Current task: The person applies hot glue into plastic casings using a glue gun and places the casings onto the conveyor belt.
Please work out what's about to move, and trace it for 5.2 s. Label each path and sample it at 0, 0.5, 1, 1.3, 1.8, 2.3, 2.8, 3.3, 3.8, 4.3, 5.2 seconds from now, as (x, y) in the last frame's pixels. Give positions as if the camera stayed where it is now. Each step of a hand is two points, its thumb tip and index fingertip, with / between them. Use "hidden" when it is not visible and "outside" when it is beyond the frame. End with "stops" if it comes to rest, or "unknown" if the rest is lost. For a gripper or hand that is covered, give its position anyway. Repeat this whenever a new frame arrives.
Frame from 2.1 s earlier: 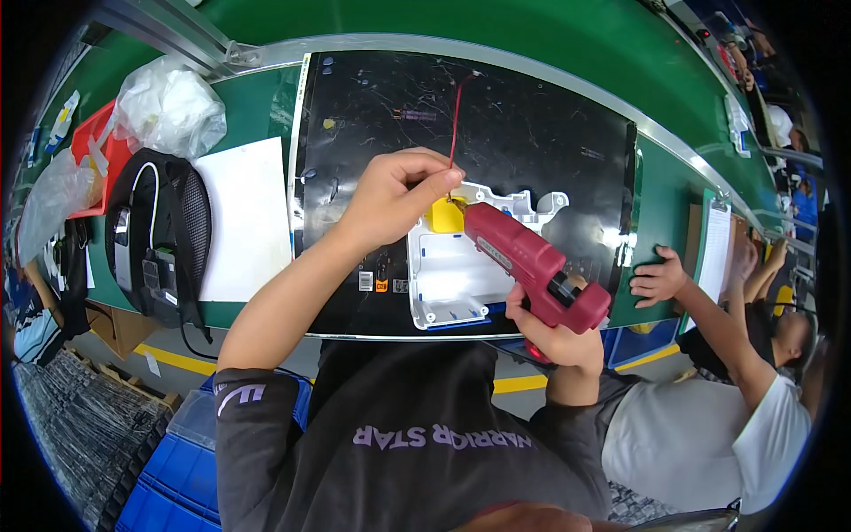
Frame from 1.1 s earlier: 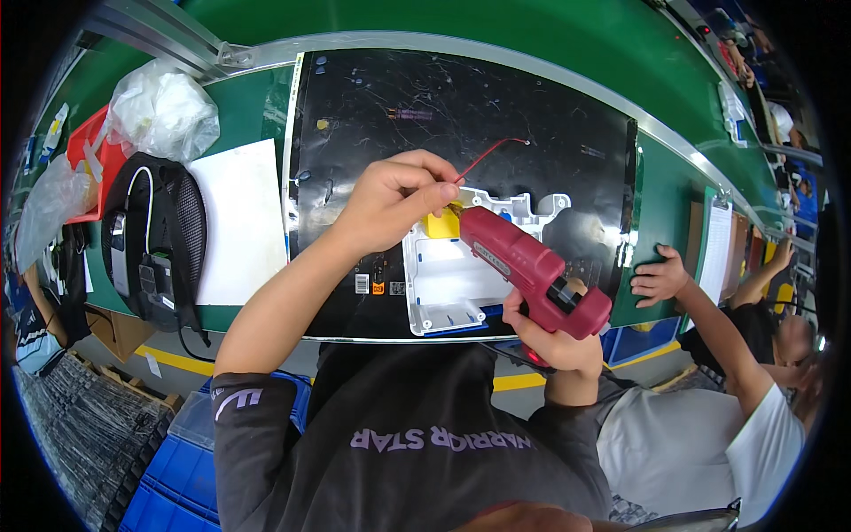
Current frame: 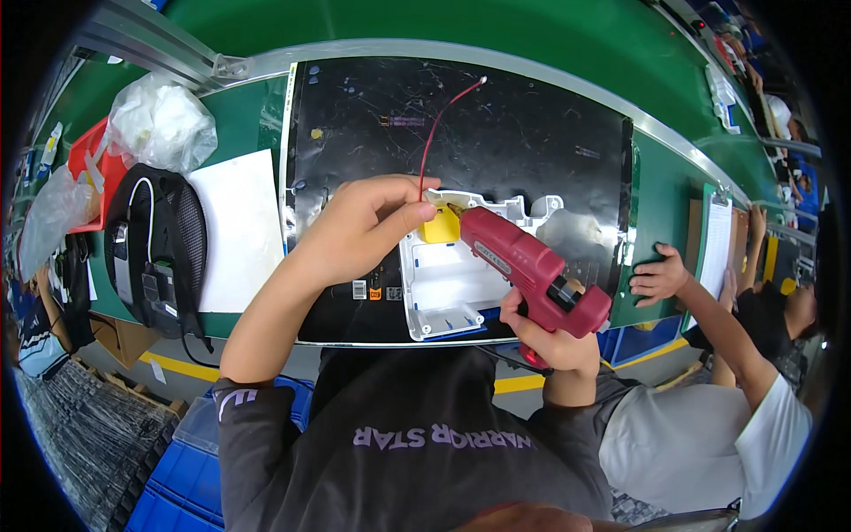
pink hot glue gun: (532, 266) (531, 271) (530, 271) (531, 270) (536, 272) (536, 272) (532, 270) (534, 270) (535, 272) (537, 275) (557, 283)
left hand: (429, 209)/(420, 218) (428, 217)/(421, 235) (430, 225)/(416, 239) (430, 225)/(417, 240) (433, 221)/(417, 234) (432, 222)/(416, 235) (433, 223)/(417, 236) (434, 224)/(418, 236) (432, 222)/(416, 235) (431, 210)/(433, 217) (428, 198)/(438, 181)

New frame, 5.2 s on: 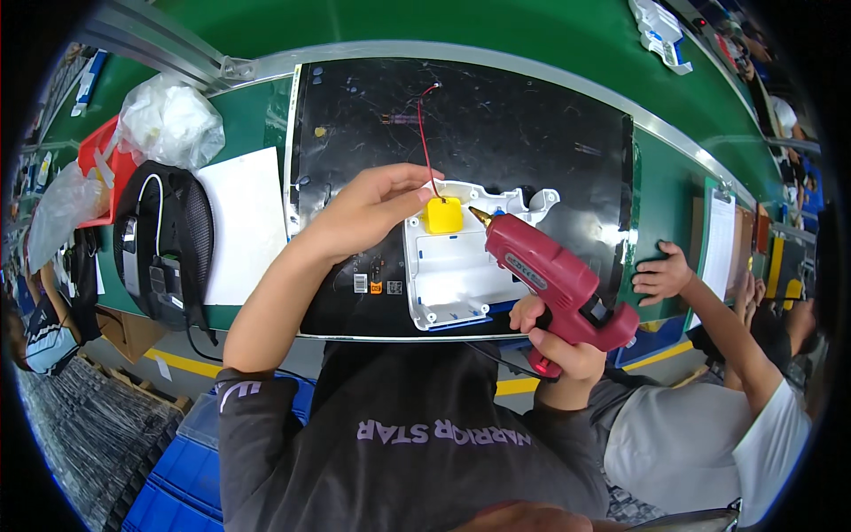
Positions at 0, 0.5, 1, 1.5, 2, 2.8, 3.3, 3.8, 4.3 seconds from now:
pink hot glue gun: (556, 277) (556, 280) (553, 286) (565, 298) (588, 317) (573, 253) (551, 229) (549, 223) (555, 219)
white and blue plastic casing with yellow wired part: (465, 257) (465, 261) (466, 266) (465, 263) (467, 265) hidden outside outside outside
left hand: (428, 193)/(439, 178) (434, 202)/(444, 186) (431, 208)/(440, 189) (422, 202)/(434, 181) (406, 186)/(425, 148) outside outside outside (390, 201)/(401, 155)
right hand: (532, 337)/(537, 313) (531, 341)/(536, 320) (528, 345)/(531, 329) (536, 361)/(539, 330) (561, 384)/(566, 351) (553, 315)/(549, 284) (543, 286)/(532, 262) (543, 282)/(533, 258) (540, 275)/(533, 255)

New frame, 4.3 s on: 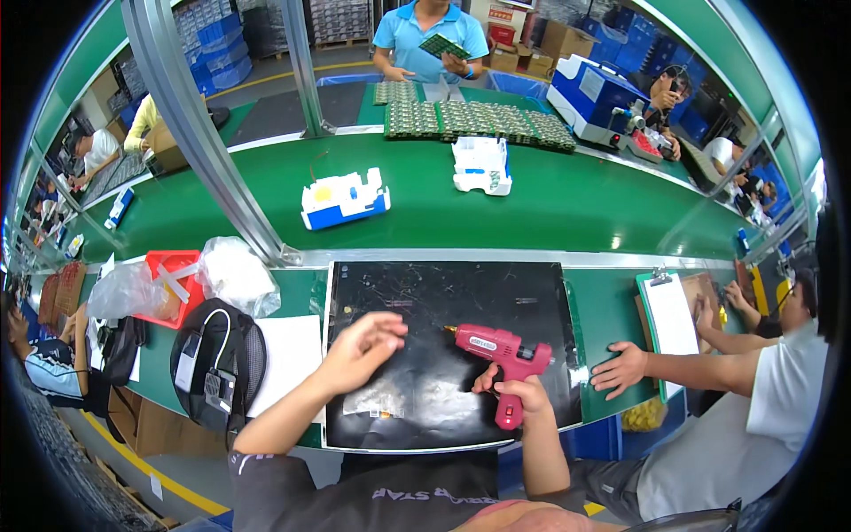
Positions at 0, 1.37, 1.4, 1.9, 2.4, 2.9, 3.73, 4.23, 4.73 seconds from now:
pink hot glue gun: (503, 348) (501, 312) (500, 314) (498, 316) (493, 320) (492, 321) (499, 317) hidden hidden
left hand: (393, 345)/(399, 319) (425, 380)/(426, 376) (425, 380)/(426, 377) (413, 368)/(419, 354) (423, 372)/(425, 345) (423, 368)/(425, 344) (415, 359)/(419, 341) (411, 363)/(415, 353) (402, 357)/(408, 345)
right hand: (500, 388)/(493, 376) (493, 350)/(486, 334) (493, 349)/(486, 334) (493, 353)/(487, 337) (484, 356)/(477, 342) (484, 355)/(478, 340) (491, 353)/(484, 339) unknown

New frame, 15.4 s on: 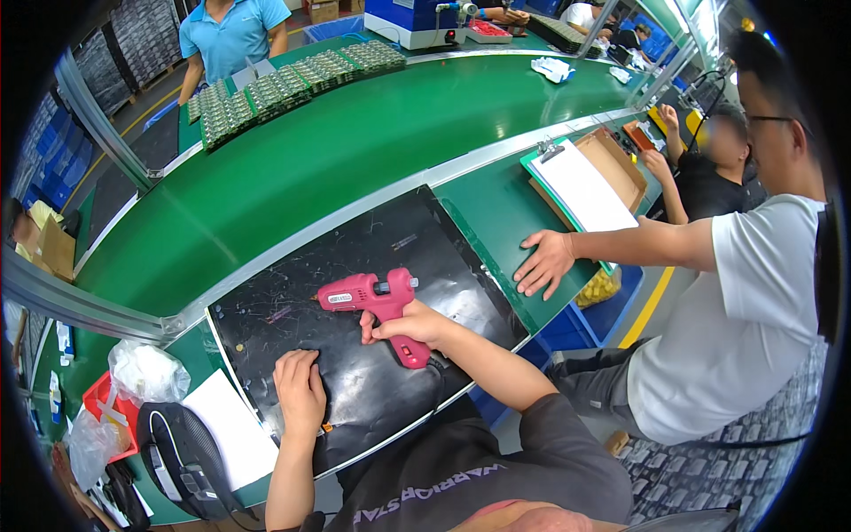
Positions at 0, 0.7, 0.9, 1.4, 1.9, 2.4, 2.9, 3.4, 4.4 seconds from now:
left hand: (314, 368)/(315, 355) (316, 368)/(318, 355) (316, 368)/(318, 355) (313, 371)/(315, 358) (315, 363)/(309, 344) (311, 364)/(299, 342) (316, 369)/(318, 357) (313, 372)/(310, 363) (306, 370)/(306, 362)

